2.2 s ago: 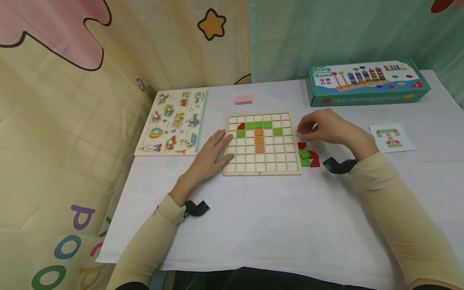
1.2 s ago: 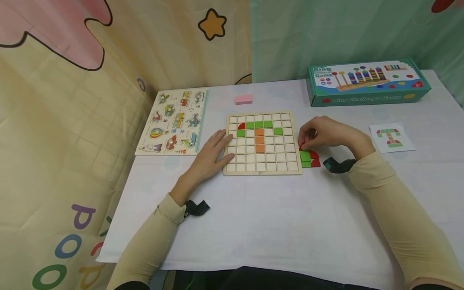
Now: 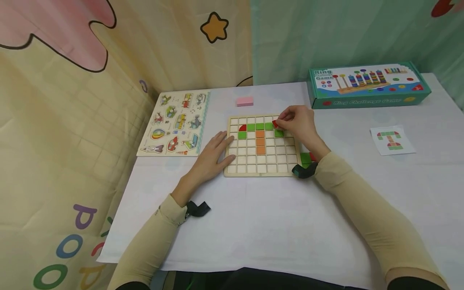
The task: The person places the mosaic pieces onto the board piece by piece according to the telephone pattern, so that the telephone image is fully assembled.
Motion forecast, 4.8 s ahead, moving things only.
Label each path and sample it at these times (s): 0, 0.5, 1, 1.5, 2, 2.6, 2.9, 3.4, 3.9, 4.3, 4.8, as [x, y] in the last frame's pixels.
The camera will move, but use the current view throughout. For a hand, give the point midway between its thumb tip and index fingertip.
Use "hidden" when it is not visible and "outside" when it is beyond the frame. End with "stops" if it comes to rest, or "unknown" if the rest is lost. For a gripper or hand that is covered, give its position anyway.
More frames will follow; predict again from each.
green square tile: [305, 156] [305, 156] [305, 156] [305, 156] [305, 158] [296, 160] [276, 159] [273, 157] stops
right hand: [278, 119] [279, 124] [278, 129] [295, 149] [304, 160] [295, 161] [275, 160] [269, 159] [269, 161] [282, 156] [308, 154]

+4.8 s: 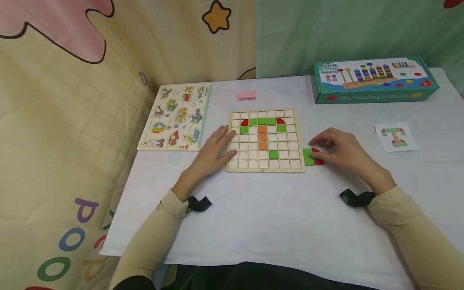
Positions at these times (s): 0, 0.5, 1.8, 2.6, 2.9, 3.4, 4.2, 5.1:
green square tile: [307, 152] [308, 153] [265, 152] stops
green square tile: [309, 162] [309, 162] [309, 162] [309, 162] [309, 162] [310, 162] [280, 144] [252, 152]
right hand: [311, 151] [311, 155] [265, 150] [281, 149] [305, 150] [309, 164] [279, 142] [250, 151]

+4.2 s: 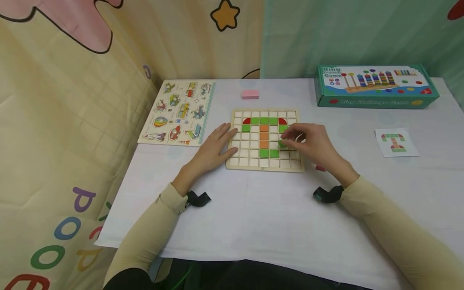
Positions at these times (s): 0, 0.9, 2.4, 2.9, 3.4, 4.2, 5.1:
green square tile: [283, 143] [253, 151] stops
red quarter-circle tile: [321, 158] [321, 158] [321, 158] [321, 158] [321, 158] [319, 158] [299, 145]
right hand: [281, 141] [252, 149] [269, 146] [266, 151] [309, 148] [318, 159] [299, 144]

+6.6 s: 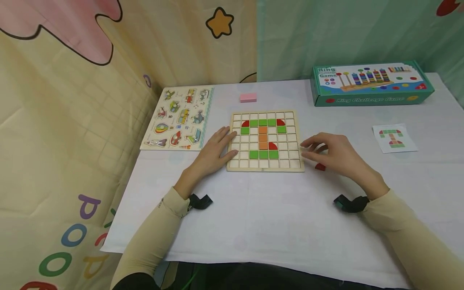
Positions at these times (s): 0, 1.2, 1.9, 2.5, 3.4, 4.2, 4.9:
red quarter-circle tile: [320, 167] [316, 155] [265, 139] [254, 147] stops
right hand: [302, 151] [315, 159] [264, 138] [252, 146] [252, 151] [261, 146] [273, 145]

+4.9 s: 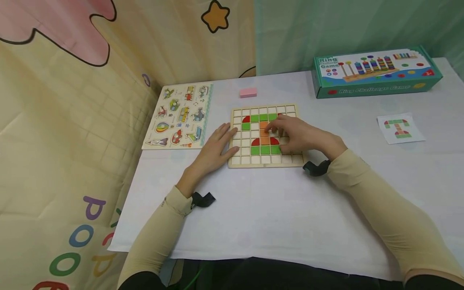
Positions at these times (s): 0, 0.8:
right hand: [274, 141] [268, 122]

